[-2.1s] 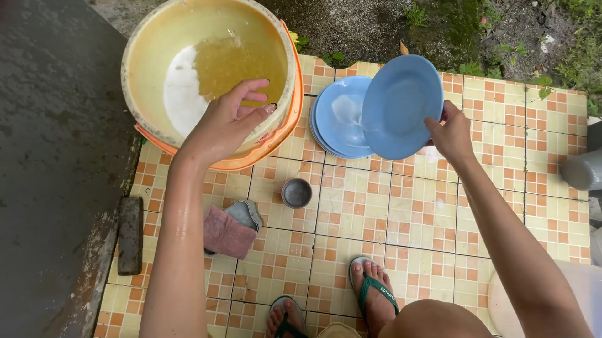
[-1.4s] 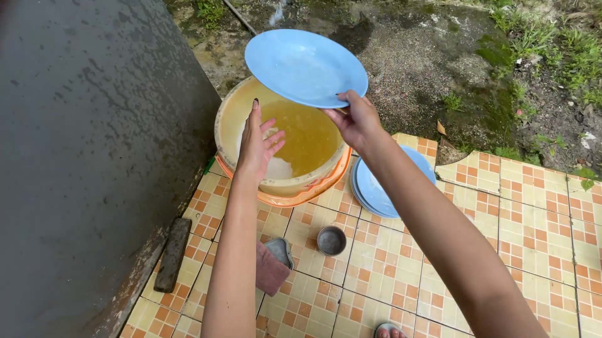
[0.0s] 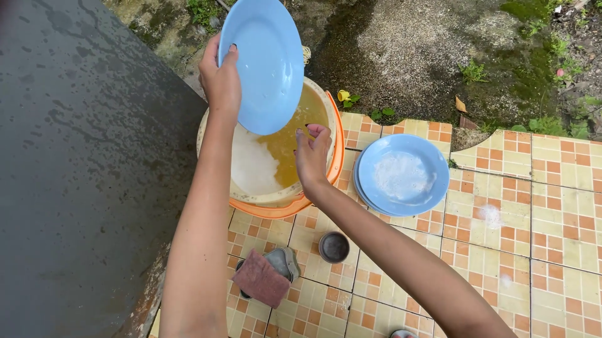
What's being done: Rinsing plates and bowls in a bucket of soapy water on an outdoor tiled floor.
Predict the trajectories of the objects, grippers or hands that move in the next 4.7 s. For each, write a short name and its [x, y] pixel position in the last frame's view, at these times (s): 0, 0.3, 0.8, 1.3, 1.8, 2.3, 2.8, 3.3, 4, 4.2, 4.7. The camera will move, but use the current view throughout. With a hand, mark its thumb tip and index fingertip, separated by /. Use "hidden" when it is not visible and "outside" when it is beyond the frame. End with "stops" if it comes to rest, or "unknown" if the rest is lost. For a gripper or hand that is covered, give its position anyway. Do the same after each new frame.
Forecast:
light blue plastic plate: [262, 64] [247, 68] [248, 107] [249, 104] [261, 111] [284, 101] [295, 120] [276, 111] [249, 78] [263, 73] [270, 72]
left hand: [230, 50]/[231, 33] [209, 52]/[206, 42] [205, 85]/[207, 93] [201, 84]/[202, 89] [213, 117]/[212, 125] [299, 83]/[282, 76] [276, 110]/[266, 106] [237, 120]/[222, 98] [236, 116]/[222, 103] [248, 110]/[239, 99] [252, 108]/[243, 97]
right hand: [302, 131]/[307, 129] [306, 132]/[308, 130] [253, 150]/[258, 125] [260, 153]/[259, 136] [289, 126]/[296, 123] [303, 124]/[315, 96] [315, 121]/[315, 104] [326, 109]/[327, 107] [275, 66]/[270, 61] [220, 62]/[213, 71] [234, 48]/[221, 49]

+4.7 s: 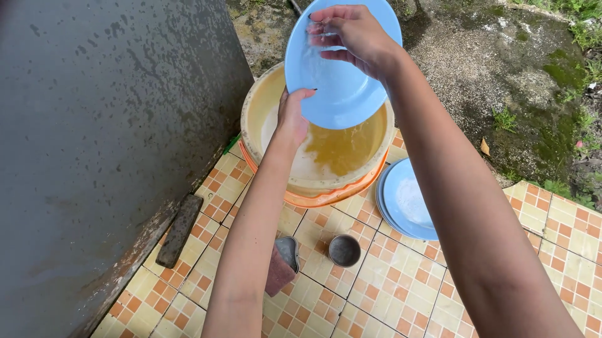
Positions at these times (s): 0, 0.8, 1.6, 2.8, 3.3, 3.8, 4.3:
light blue plastic plate: [341, 62] [327, 77] [327, 88] [349, 48] [356, 31] [361, 23] [336, 42]
left hand: [313, 92]/[303, 78] [293, 93]/[284, 90] [316, 64]/[307, 58] outside outside outside outside
right hand: [325, 25]/[311, 21] [346, 121]/[340, 116] [346, 3]/[345, 8] outside outside outside outside

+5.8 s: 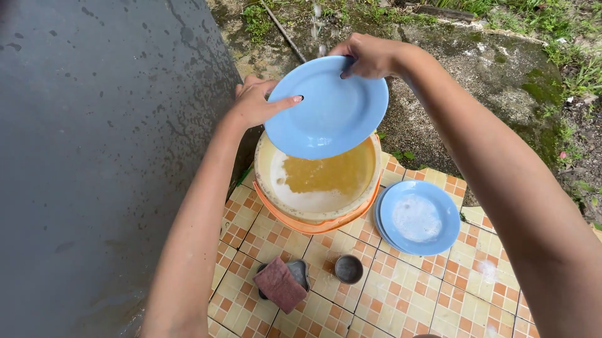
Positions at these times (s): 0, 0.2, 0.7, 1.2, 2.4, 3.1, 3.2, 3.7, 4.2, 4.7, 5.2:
light blue plastic plate: [325, 107] [321, 108] [324, 112] [342, 106] [306, 118] [268, 137] [274, 143] [337, 178] [340, 198] [339, 194] [342, 205]
left hand: [298, 98]/[291, 89] [296, 97]/[296, 108] [299, 84]/[302, 100] [310, 84]/[306, 86] [278, 88]/[271, 83] [235, 135]/[259, 104] [236, 143]/[263, 119] [266, 159]/[310, 153] [283, 197]/[303, 188] [282, 188]/[303, 182] [293, 198]/[308, 192]
right hand: [345, 80]/[326, 78] [322, 76]/[313, 52] [294, 41]/[293, 58] [297, 42]/[293, 60] [313, 51]/[313, 62] [370, 121]/[385, 128] [385, 137]/[388, 134] [399, 174]/[374, 151] [404, 209]/[373, 180] [405, 202]/[375, 175] [408, 206]/[376, 190]

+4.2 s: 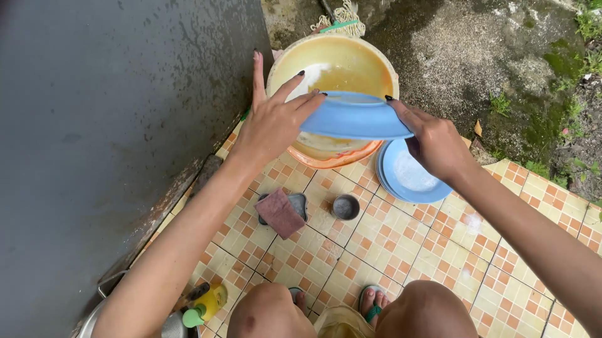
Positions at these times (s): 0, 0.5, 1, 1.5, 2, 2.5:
left hand: [299, 104]/[322, 96] [299, 94]/[323, 89] [309, 107]/[326, 101] [308, 116]/[320, 108] [302, 119]/[317, 104] [299, 120]/[316, 110]
right hand: [416, 138]/[393, 102] [420, 127]/[397, 93] [423, 131]/[397, 107] [412, 130]/[387, 110] [406, 125]/[379, 105] [404, 132]/[380, 112]

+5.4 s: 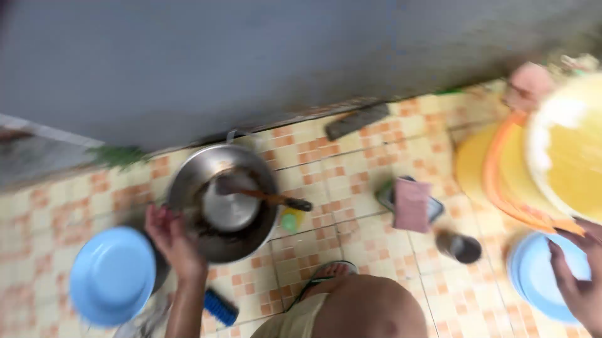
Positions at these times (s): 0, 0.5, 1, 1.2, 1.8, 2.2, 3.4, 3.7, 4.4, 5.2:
light blue plastic plate: [555, 278] [555, 278] [533, 278] [539, 283] outside outside outside outside outside outside
left hand: [177, 219]/[152, 209] [405, 231]/[427, 216] [400, 230]/[424, 213] [446, 253]/[464, 240] [470, 264]/[488, 253] [451, 258]/[473, 244] outside outside outside outside
right hand: [556, 249]/[564, 230] outside [530, 310]/[534, 331] [536, 317]/[538, 334] outside outside outside/[586, 164] outside/[601, 174] outside outside

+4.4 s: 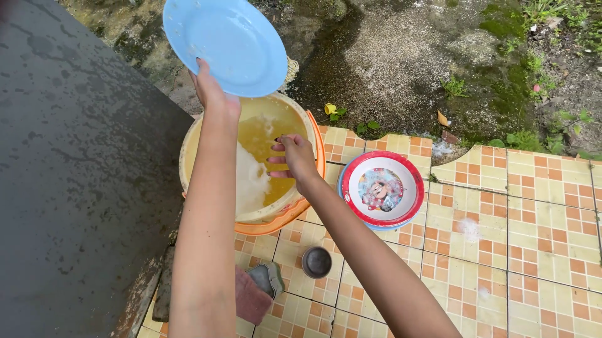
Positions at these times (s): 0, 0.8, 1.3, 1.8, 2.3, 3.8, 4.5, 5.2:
light blue plastic plate: [226, 43] [266, 78] [247, 78] [232, 45] [221, 50] [291, 57] [279, 60] [247, 67]
left hand: [200, 60]/[190, 62] [220, 64]/[230, 75] [198, 74]/[207, 86] [200, 56]/[190, 59] [191, 57]/[176, 60] [229, 72]/[219, 41] [260, 78]/[258, 82] [206, 59]/[216, 61]
right hand: [283, 139]/[278, 141] [314, 125]/[316, 126] [273, 139]/[285, 94] [269, 145]/[279, 102] [267, 143]/[277, 105] [316, 74]/[315, 73] [301, 62]/[310, 44] [236, 35]/[235, 31]

